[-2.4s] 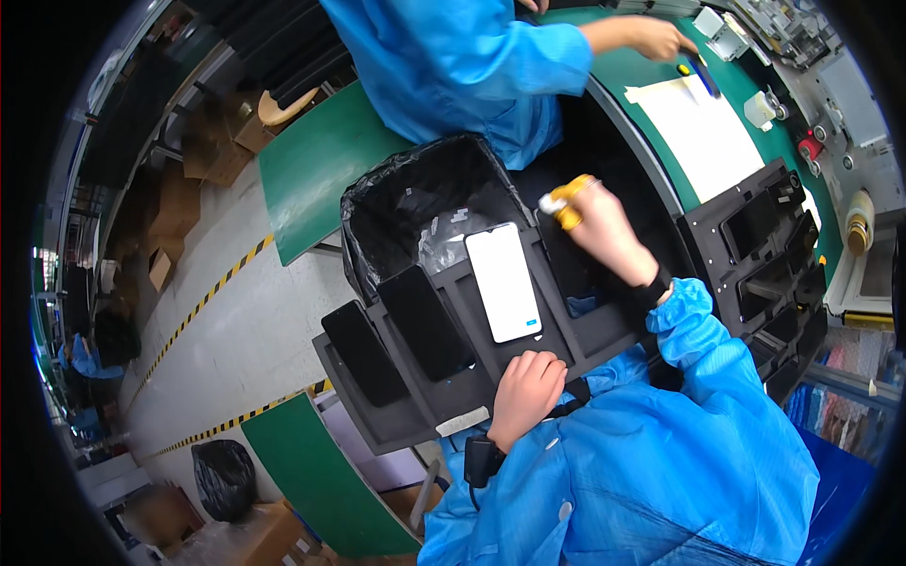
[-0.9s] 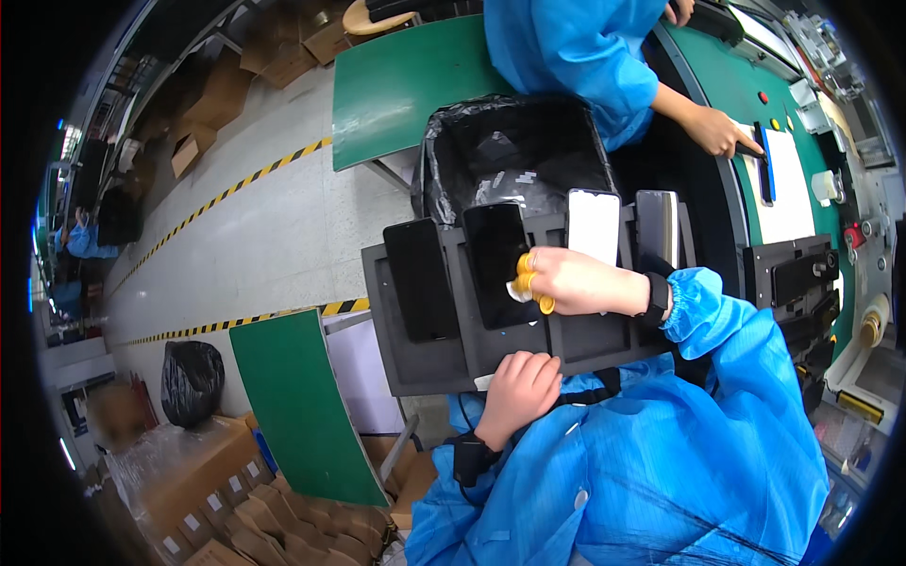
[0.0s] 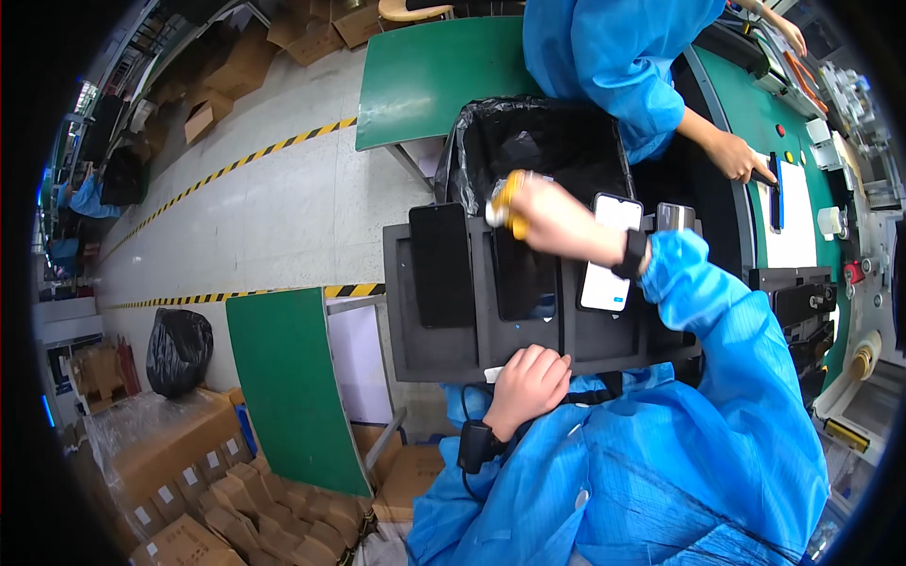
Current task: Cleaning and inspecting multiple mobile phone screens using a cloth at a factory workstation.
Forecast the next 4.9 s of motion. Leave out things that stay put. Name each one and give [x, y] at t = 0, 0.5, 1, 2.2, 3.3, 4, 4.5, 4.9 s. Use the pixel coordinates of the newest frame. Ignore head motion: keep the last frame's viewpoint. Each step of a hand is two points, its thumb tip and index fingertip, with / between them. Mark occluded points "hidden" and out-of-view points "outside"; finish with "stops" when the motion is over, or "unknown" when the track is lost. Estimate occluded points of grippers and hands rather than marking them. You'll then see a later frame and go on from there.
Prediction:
small white cloth: [494, 212] [495, 199] [495, 278] [535, 331] [423, 288] [438, 248] [421, 246] [422, 192]
black foam tray with white label: [545, 318] [540, 321] [541, 324] [522, 322] [514, 328] [514, 316] stops
left hand: [566, 372]/[563, 364] [566, 370]/[563, 365] [565, 370]/[564, 363] [564, 367]/[563, 360] [515, 381]/[512, 369] stops
right hand: [520, 237]/[508, 224] [519, 218]/[510, 205] [524, 281]/[512, 274] [559, 324]/[551, 317] [450, 300]/[435, 290] [467, 254]/[449, 248] [449, 259]/[442, 251] [442, 212]/[432, 201]

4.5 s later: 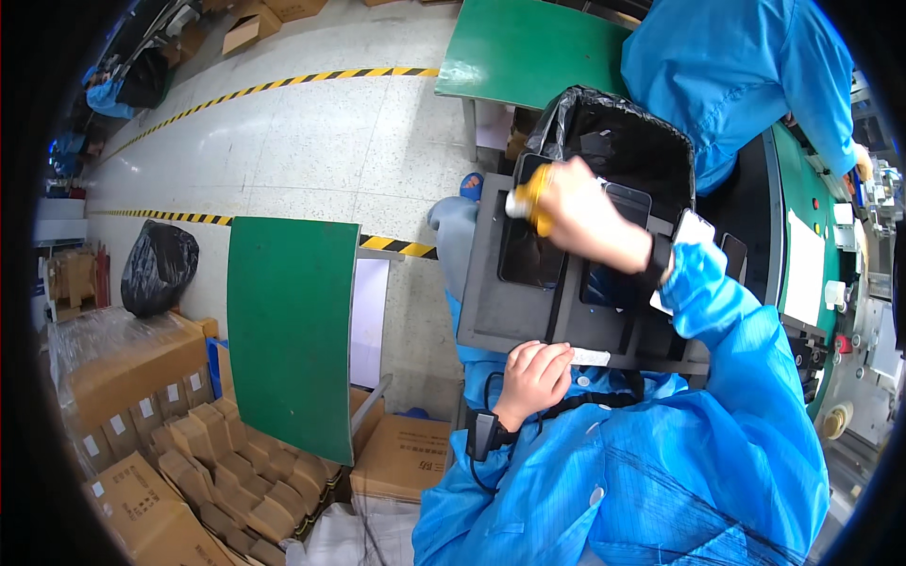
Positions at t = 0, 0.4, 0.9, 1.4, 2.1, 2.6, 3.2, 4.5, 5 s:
small white cloth: [515, 205] [532, 152] [568, 169] [548, 197] [569, 159] [552, 176] [523, 238] [714, 321] [750, 244]
black foam tray with white label: [580, 300] [581, 293] [591, 295] [592, 298] [601, 293] [600, 292] [600, 310] [644, 299] [670, 214]
left hand: [566, 366]/[571, 355] [564, 368]/[568, 356] [561, 368]/[565, 358] [559, 368]/[564, 357] [555, 355]/[562, 348] [503, 159]/[522, 162] [503, 160]/[516, 171] [452, 297]/[447, 261] [455, 200]/[447, 161]
right hand: [542, 227]/[537, 217] [547, 178]/[540, 164] [587, 187]/[580, 171] [571, 215]/[565, 201] [589, 179]/[582, 165] [570, 209]/[566, 191] [547, 252]/[544, 245] [715, 325]/[710, 319] [751, 251]/[745, 242]

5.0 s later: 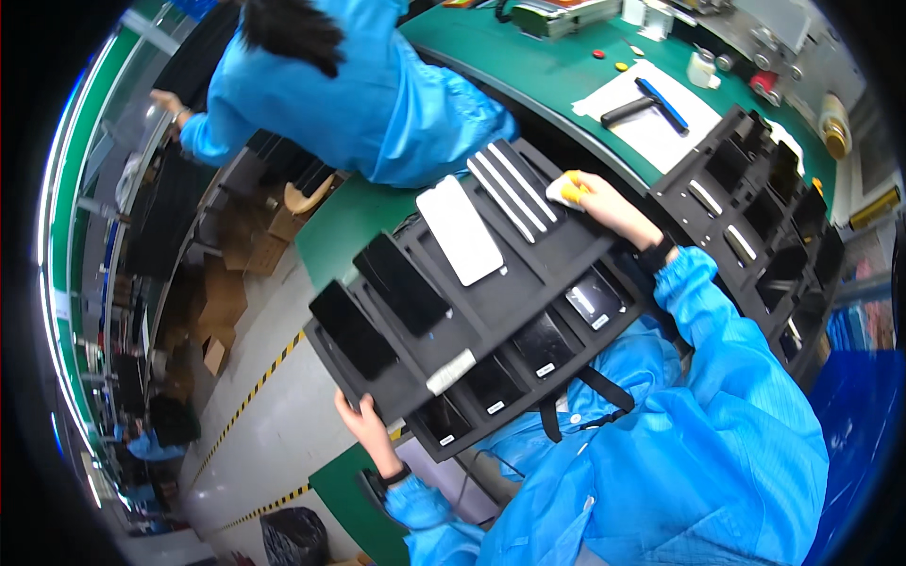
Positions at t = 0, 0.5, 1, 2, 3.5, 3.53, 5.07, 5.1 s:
small white cloth: [559, 191] [528, 179] [535, 190] hidden hidden hidden [362, 256] [363, 255]
black foam tray with white label: [446, 294] [442, 256] [447, 264] stops
black phone screen: [491, 385] [491, 385] [491, 385] [476, 365] [463, 346] stops
clear protective film: hidden [491, 381] [491, 381] [476, 365] [464, 346] stops
left hand: [368, 398]/[348, 383] [369, 340]/[351, 327] [386, 348]/[369, 339] [488, 365]/[457, 356] [435, 355]/[411, 354] [429, 357]/[407, 355] [389, 353]/[384, 352] [389, 353]/[384, 352]
right hand: [563, 195]/[556, 193] [529, 179]/[523, 177] [536, 191]/[528, 190] [598, 260]/[597, 268] [503, 295]/[496, 285] [487, 294]/[480, 285] [367, 255]/[362, 252] [370, 259]/[366, 256]

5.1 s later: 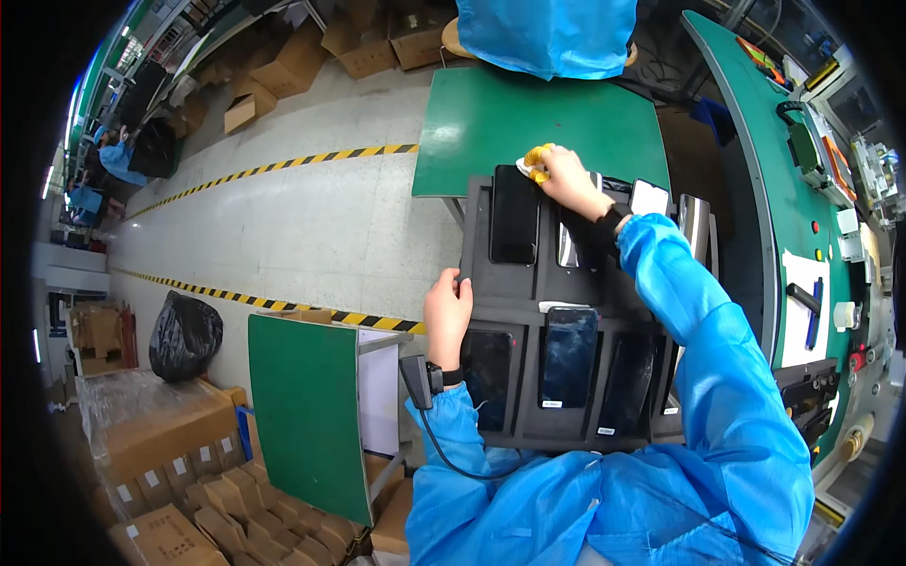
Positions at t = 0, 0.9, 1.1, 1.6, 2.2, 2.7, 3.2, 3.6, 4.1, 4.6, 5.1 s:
black phone screen: [484, 379] [484, 379] [481, 373] [484, 367] [490, 341] stops
black phone screen: [627, 383] [627, 383] [627, 383] [624, 385] [636, 354] stops
clear protective film: [568, 357] [568, 357] [568, 357] [568, 357] [568, 357] [566, 350] [505, 438] hidden hidden hidden hidden
clear protective film: [484, 379] [484, 379] [484, 379] [484, 379] [484, 379] [484, 379] [484, 379] [491, 330] [532, 329] [489, 456] [595, 402]
clear protective film: [627, 383] hidden hidden hidden [636, 355] stops
left hand: [465, 281]/[456, 273] [509, 365]/[468, 347] [507, 363]/[465, 338] [501, 360]/[461, 319] [514, 356]/[498, 331] [557, 410]/[566, 388] [532, 439]/[527, 431] [481, 430]/[482, 424] [476, 404]/[476, 395] [516, 473]/[504, 477] [622, 436]/[633, 425]
right hand: [531, 176]/[528, 168] [583, 323]/[595, 300] [583, 325]/[593, 304] [630, 355]/[639, 338] [644, 318]/[648, 296] [597, 311]/[603, 303] [547, 424]/[549, 409] [523, 295]/[531, 282] [524, 291]/[527, 280] [526, 468]/[526, 456] [662, 335]/[667, 323]

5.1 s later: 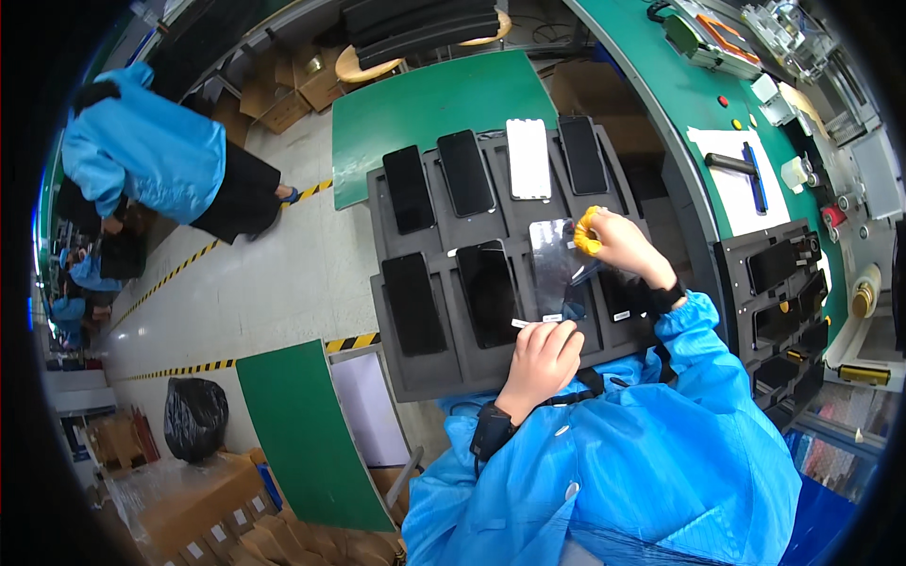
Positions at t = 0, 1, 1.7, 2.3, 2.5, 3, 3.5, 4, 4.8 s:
black foam tray: [525, 299] [525, 299] [525, 299] [525, 299] [525, 299] [525, 299] [512, 296] [509, 311] [506, 320]
black phone screen: [623, 287] [623, 287] [623, 287] [623, 287] [614, 275] [639, 318] stops
clear protective film: [559, 270] [559, 270] [562, 267] [584, 341] [575, 346] [599, 346] hidden hidden hidden
clear protective film: [622, 260] [622, 260] [622, 260] [622, 260] [617, 274] [612, 311] [497, 327] [489, 190] hidden
left hand: [572, 352]/[577, 336] [586, 366]/[568, 324] [561, 310]/[558, 309] [579, 356]/[572, 346] [580, 352]/[551, 307] [591, 333]/[579, 324] [499, 300]/[458, 258] [483, 182]/[470, 153] [556, 242]/[553, 230]
right hand: [582, 244]/[584, 232] [596, 388]/[586, 373] [566, 242]/[570, 230] [620, 312]/[614, 293] [629, 235]/[638, 225] [633, 305]/[629, 293] [647, 288]/[660, 271] [643, 337]/[637, 310] [634, 372]/[635, 340]

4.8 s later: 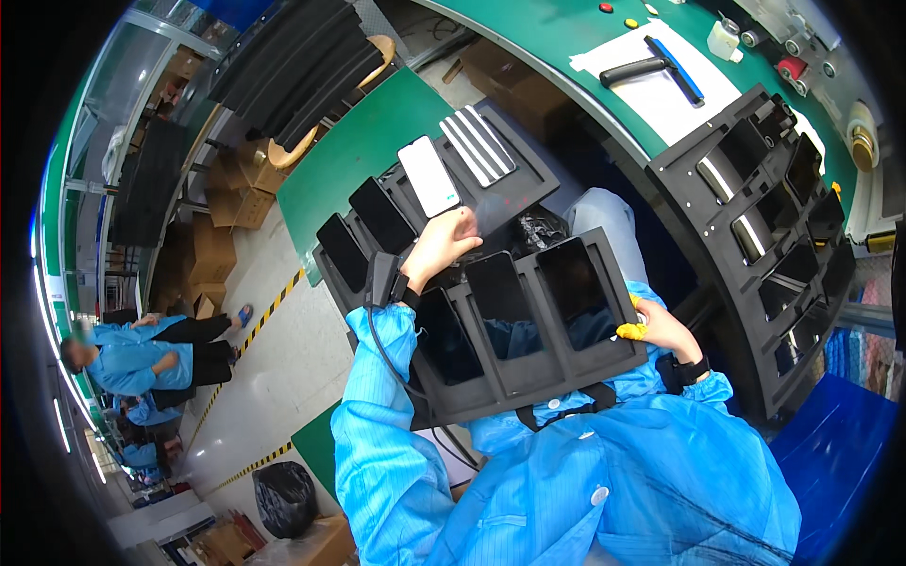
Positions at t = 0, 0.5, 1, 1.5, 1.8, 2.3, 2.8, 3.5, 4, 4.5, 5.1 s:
small white cloth: hidden hidden hidden hidden hidden [623, 249] [595, 218] [753, 34] [729, 29] [669, 48] [569, 328]
black foam tray: [481, 328] [479, 325] [480, 324] [476, 322] [474, 305] [483, 297] [474, 311] [472, 315] [473, 317] [474, 310] [467, 309]
left hand: [480, 244]/[472, 235] [442, 254]/[460, 232] [480, 240]/[484, 232] [418, 241]/[424, 229] [351, 373]/[347, 370] [382, 389]/[371, 386] [584, 348]/[581, 327] [573, 357]/[577, 338] [573, 359]/[574, 340] [582, 346]/[580, 328] [583, 338]/[573, 320]
right hand: [619, 336]/[612, 302] [616, 330]/[613, 303] [616, 329]/[614, 302] [614, 313]/[610, 288] [607, 262]/[600, 253] [630, 238]/[606, 232] [613, 221]/[603, 199] [756, 31]/[754, 27] [738, 39]/[731, 29] [688, 45]/[679, 34] [580, 335]/[567, 317]

